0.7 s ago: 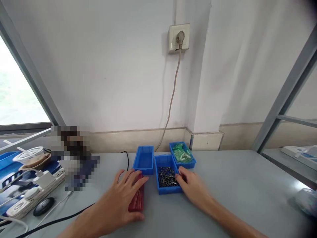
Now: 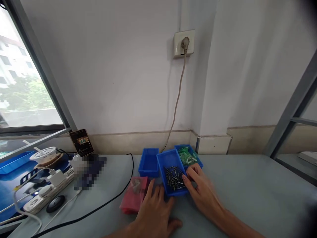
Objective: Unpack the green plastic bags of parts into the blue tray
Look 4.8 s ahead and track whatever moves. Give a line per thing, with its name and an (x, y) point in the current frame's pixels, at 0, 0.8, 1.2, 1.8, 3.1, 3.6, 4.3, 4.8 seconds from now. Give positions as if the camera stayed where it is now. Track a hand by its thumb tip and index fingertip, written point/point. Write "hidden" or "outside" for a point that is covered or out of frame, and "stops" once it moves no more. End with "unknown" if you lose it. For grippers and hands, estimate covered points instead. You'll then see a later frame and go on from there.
blue plastic tray: (172, 172) (170, 169) (170, 168) (169, 164) (166, 160) stops
pile of dark screws: (174, 178) (171, 183) (170, 186) (172, 197) (170, 192) stops
left hand: (183, 225)/(175, 198) (183, 219)/(176, 196) (183, 219)/(177, 195) (184, 220)/(178, 193) (187, 220)/(176, 189) (187, 220)/(178, 192) stops
right hand: (184, 174)/(188, 183) (181, 181)/(179, 162) (180, 179)/(180, 161) (181, 180)/(183, 163) (174, 150)/(176, 147) (190, 168)/(177, 145) (193, 165)/(179, 148) (189, 169)/(176, 151)

